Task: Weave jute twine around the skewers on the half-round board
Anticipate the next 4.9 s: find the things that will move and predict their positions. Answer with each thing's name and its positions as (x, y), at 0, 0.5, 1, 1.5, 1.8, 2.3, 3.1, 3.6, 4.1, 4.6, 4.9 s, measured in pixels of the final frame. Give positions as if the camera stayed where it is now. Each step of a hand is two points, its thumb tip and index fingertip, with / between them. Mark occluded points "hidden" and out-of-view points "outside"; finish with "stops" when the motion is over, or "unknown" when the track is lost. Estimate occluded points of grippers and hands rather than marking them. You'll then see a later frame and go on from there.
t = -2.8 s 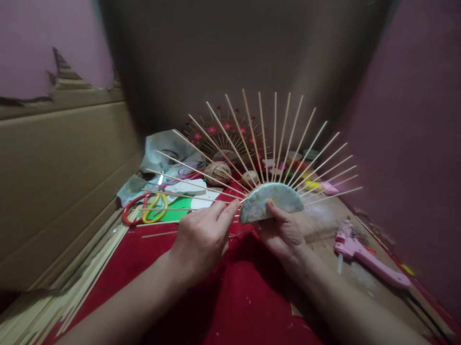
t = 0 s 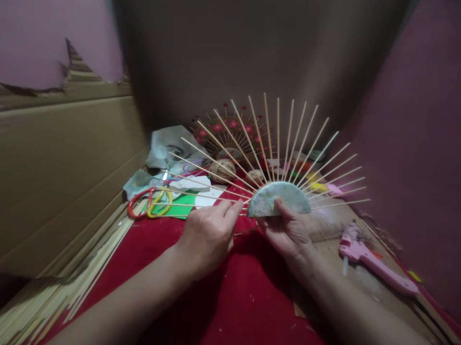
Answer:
left hand: (231, 220)/(243, 204) (230, 220)/(244, 205) (234, 219)/(245, 211) (230, 218)/(243, 206) (230, 219)/(243, 206) (230, 219)/(243, 207) (229, 220)/(244, 210) (228, 219)/(243, 218) (222, 223)/(243, 217) (226, 222)/(241, 209) (228, 223)/(242, 212)

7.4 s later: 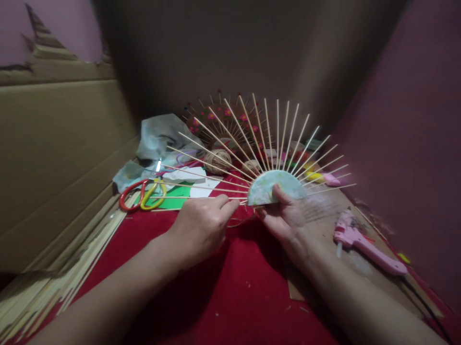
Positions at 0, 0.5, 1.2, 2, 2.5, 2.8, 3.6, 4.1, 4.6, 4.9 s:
half-round board with radiating skewers: (277, 185) (276, 186) (302, 169) (292, 176) (292, 181) (292, 183) (285, 185) (292, 182) (297, 181) (299, 181)
strand of jute twine: (236, 223) (235, 224) (256, 188) (267, 210) (258, 210) (248, 212) (239, 212) (233, 196) (220, 186) (219, 185)
left hand: (225, 213)/(237, 208) (227, 213)/(238, 209) (213, 207)/(218, 202) (275, 198)/(275, 195) (266, 207)/(267, 204) (260, 204)/(258, 204) (247, 199)/(249, 200) (227, 195)/(227, 197) (183, 188)/(181, 188) (180, 180)/(181, 182)
right hand: (271, 186)/(270, 183) (271, 187)/(270, 184) (299, 167)/(300, 164) (289, 177)/(287, 171) (274, 190)/(279, 184) (272, 192)/(280, 186) (267, 195)/(267, 191) (272, 192)/(277, 187) (275, 188)/(280, 178) (275, 187)/(279, 179)

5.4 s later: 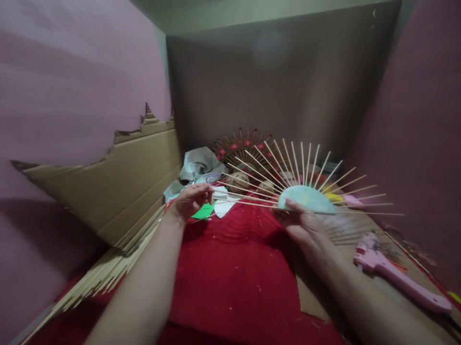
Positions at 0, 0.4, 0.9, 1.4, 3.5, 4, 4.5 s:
half-round board with radiating skewers: (305, 198) (302, 204) (304, 202) (302, 198) (270, 211) (272, 208) (283, 202)
strand of jute twine: (238, 197) (237, 204) (241, 205) (247, 205) hidden hidden (252, 211)
left hand: (210, 188)/(212, 191) (205, 185)/(205, 181) (205, 185)/(204, 182) (239, 200)/(238, 193) unknown
right hand: (284, 202)/(289, 197) (282, 207)/(286, 202) (286, 201)/(290, 194) (285, 199)/(290, 196) (264, 225)/(258, 216) (265, 224)/(260, 215) (274, 214)/(274, 208)

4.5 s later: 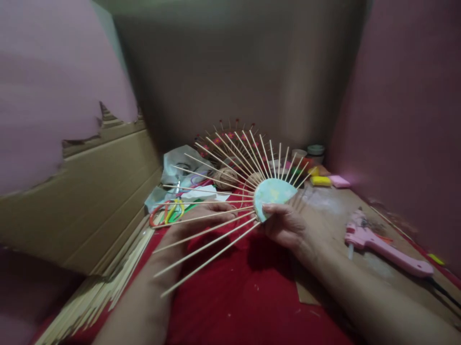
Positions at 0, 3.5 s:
strand of jute twine: (241, 210) (227, 205)
left hand: (223, 214)/(227, 210) (207, 198)/(207, 201)
right hand: (264, 210)/(264, 203) (258, 220)/(255, 204)

